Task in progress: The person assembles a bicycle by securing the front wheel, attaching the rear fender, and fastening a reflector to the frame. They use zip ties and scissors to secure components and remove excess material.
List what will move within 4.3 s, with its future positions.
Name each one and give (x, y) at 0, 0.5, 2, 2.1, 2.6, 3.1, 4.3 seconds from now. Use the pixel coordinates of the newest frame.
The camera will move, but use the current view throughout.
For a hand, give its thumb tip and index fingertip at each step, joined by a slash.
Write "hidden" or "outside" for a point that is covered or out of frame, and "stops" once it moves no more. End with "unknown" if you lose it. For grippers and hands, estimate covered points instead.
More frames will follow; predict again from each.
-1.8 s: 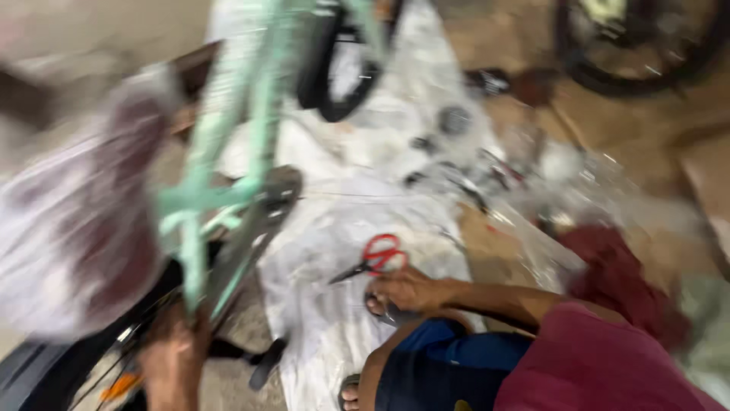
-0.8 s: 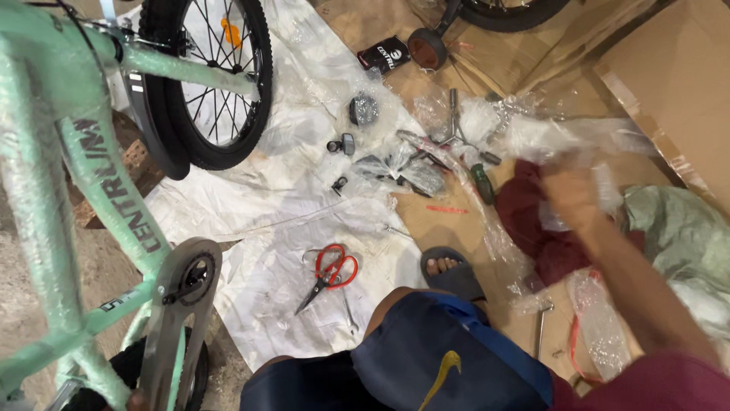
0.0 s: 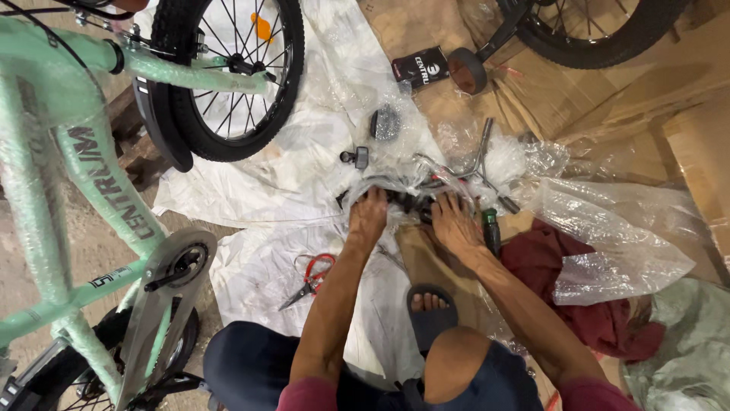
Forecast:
pair of black bicycle pedals: (406, 203) (415, 213) (192, 323) (165, 346) outside outside outside
small clear plastic parts bag: (399, 192) (434, 195) hidden hidden hidden hidden hidden
left hand: (387, 202)/(385, 184) (405, 213)/(402, 196) (151, 386)/(116, 353) outside/(83, 410) outside outside outside
right hand: (425, 220)/(435, 195) (436, 235)/(439, 201) (166, 406)/outside outside outside outside outside

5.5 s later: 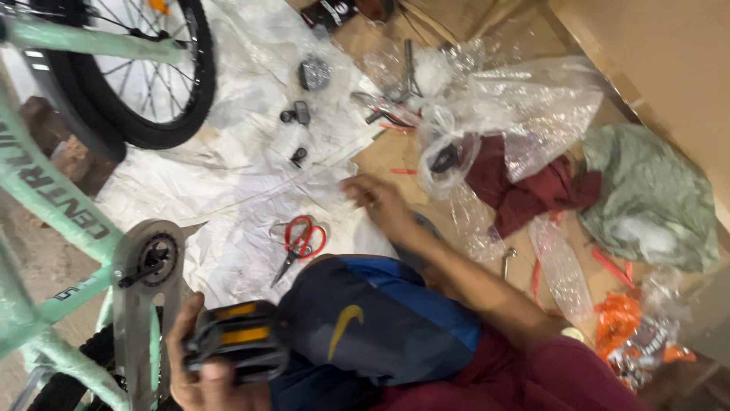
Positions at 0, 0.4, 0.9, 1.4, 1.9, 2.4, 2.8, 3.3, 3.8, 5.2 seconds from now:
pair of black bicycle pedals: (237, 340) (249, 299) (242, 252) (250, 271) (270, 269) (293, 229) (256, 205) (214, 195) (262, 239) (297, 178)
short red plastic string: (394, 119) (394, 119) (394, 119) (394, 119) (392, 123) (385, 72) (368, 99) (392, 240) stops
red plastic tying string: (536, 277) (536, 277) (536, 277) (536, 277) (536, 277) (536, 277) (536, 277) (536, 277) (527, 272) (293, 96)
left hand: (217, 363)/(210, 318) (199, 309)/(232, 272) (204, 247)/(213, 229) (209, 260)/(219, 243) (210, 263)/(252, 238) (253, 196)/(265, 187) (207, 161)/(227, 159) (206, 156)/(229, 169) (258, 197)/(270, 192) (297, 140)/(290, 124)
right hand: (360, 201)/(348, 188) (417, 168)/(415, 162) (397, 113)/(388, 109) (406, 97)/(403, 95) (392, 134)/(394, 131) (378, 57)/(376, 52) (384, 91)/(361, 68) (512, 324)/(514, 314) (497, 253)/(499, 254) (315, 118)/(314, 114)

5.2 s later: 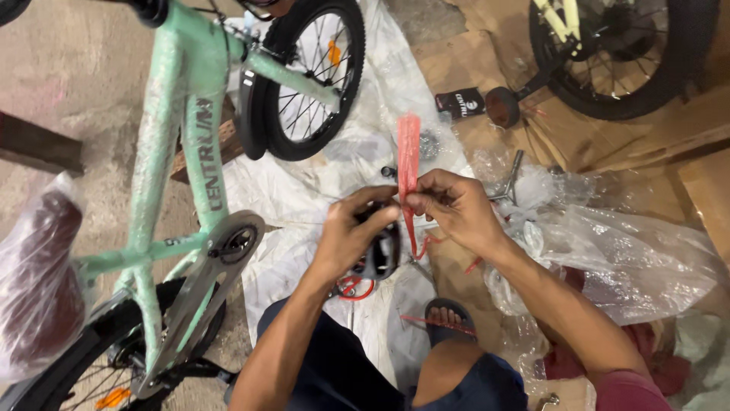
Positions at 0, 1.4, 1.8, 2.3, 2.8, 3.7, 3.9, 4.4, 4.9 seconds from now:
pair of black bicycle pedals: (378, 242) (360, 230) (370, 215) (308, 213) (289, 209) (311, 219) (339, 243) (332, 239) (348, 238)
red plastic tying string: (408, 183) (367, 206) (389, 276) (335, 220) (313, 221) (324, 227) (308, 222) (328, 286) (332, 297)
long red plastic string: (416, 245) (243, 256) stops
left hand: (392, 212)/(392, 196) (376, 208)/(364, 206) (329, 195)/(354, 187) (315, 221)/(297, 208) (293, 212)/(286, 201) (325, 233)/(298, 205) (347, 263)/(330, 223) (339, 253)/(319, 219) (346, 254)/(322, 218)
right hand: (414, 199)/(414, 194) (661, 280)/(694, 264) (386, 209)/(381, 206) (371, 221)/(362, 204) (363, 226)/(358, 215) (347, 228)/(347, 189) (365, 201)/(357, 187) (371, 201)/(363, 197) (372, 226)/(354, 217)

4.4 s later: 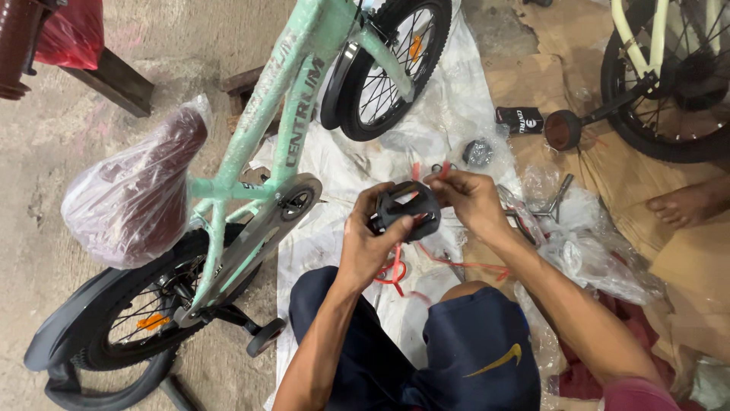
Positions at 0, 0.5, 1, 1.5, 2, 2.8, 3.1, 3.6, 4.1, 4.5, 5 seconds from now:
pair of black bicycle pedals: (407, 211) (414, 216) (401, 221) (396, 233) (404, 256) (407, 264) (408, 259) (422, 270) (453, 303) (439, 283) (473, 285)
red plastic tying string: (399, 251) (403, 262) (391, 262) (383, 265) (393, 290) (389, 260) (381, 269) (394, 290) (440, 282) (454, 274) (475, 266)
left hand: (414, 224)/(397, 191) (417, 227)/(399, 191) (402, 227)/(394, 203) (398, 238)/(390, 211) (403, 263)/(396, 233) (388, 254)/(382, 249) (400, 271)/(378, 243) (377, 314)/(377, 295) (445, 312)/(443, 300) (455, 323)/(447, 302) (443, 289)/(443, 270)
right hand: (436, 188)/(428, 184) (433, 211)/(418, 200) (434, 214)/(421, 180) (396, 226)/(384, 209) (408, 229)/(395, 210) (402, 261)/(390, 238) (412, 253)/(405, 244) (441, 261)/(438, 258) (445, 277)/(436, 273) (451, 306)/(452, 286) (480, 245)/(479, 251)

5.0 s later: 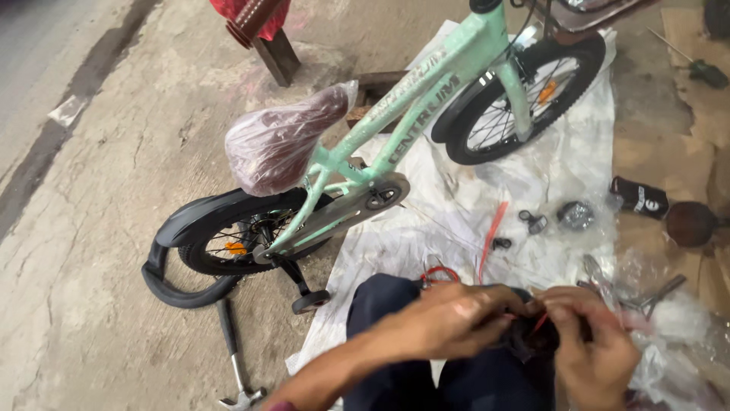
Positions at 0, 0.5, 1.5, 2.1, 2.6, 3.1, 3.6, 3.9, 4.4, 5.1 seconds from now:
pair of black bicycle pedals: (532, 335) (503, 232) (376, 197) (377, 157) (373, 147) (384, 182) (379, 167) (374, 148) stops
red plastic tying string: (540, 317) (516, 183) (407, 161) (396, 126) (360, 119) (366, 121) (352, 126) (351, 119) (393, 122) (385, 114)
left hand: (499, 324)/(506, 307) (493, 197)/(497, 189) (350, 160)/(361, 166) (361, 119)/(369, 128) (371, 126)/(378, 130) (366, 128)/(368, 137) (348, 135)/(356, 139) (351, 126)/(359, 133) (363, 109)/(368, 116) (375, 117)/(378, 120)
right hand: (552, 301)/(548, 306) (503, 209)/(496, 202) (383, 171)/(378, 164) (392, 128)/(394, 120) (389, 105)/(391, 103) (398, 157)/(409, 173) (368, 164)/(391, 147) (365, 155)/(390, 122) (386, 132)/(385, 130) (380, 119)/(385, 120)

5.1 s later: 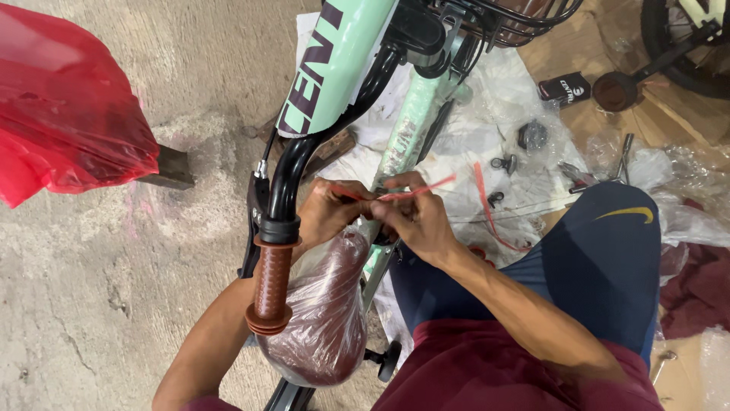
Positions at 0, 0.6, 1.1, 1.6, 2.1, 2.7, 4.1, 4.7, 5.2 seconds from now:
red plastic tying string: (382, 196) (370, 207) (384, 195) (370, 202) (367, 197) (366, 217) (385, 205) (368, 202) (364, 194)
left hand: (375, 206)/(377, 205) (372, 197)/(375, 213) (370, 200)/(377, 192) (373, 196)/(372, 208) (374, 198)/(366, 207) (332, 185)/(326, 164) (373, 214)/(370, 205) (369, 195)/(373, 205) (371, 197)/(371, 197)
right hand: (382, 205)/(385, 202) (384, 208)/(388, 175) (391, 182)/(378, 188) (382, 199)/(386, 194) (376, 211)/(381, 211) (408, 244)/(401, 239) (394, 201)/(393, 187) (385, 195)/(383, 194) (376, 201)/(380, 199)

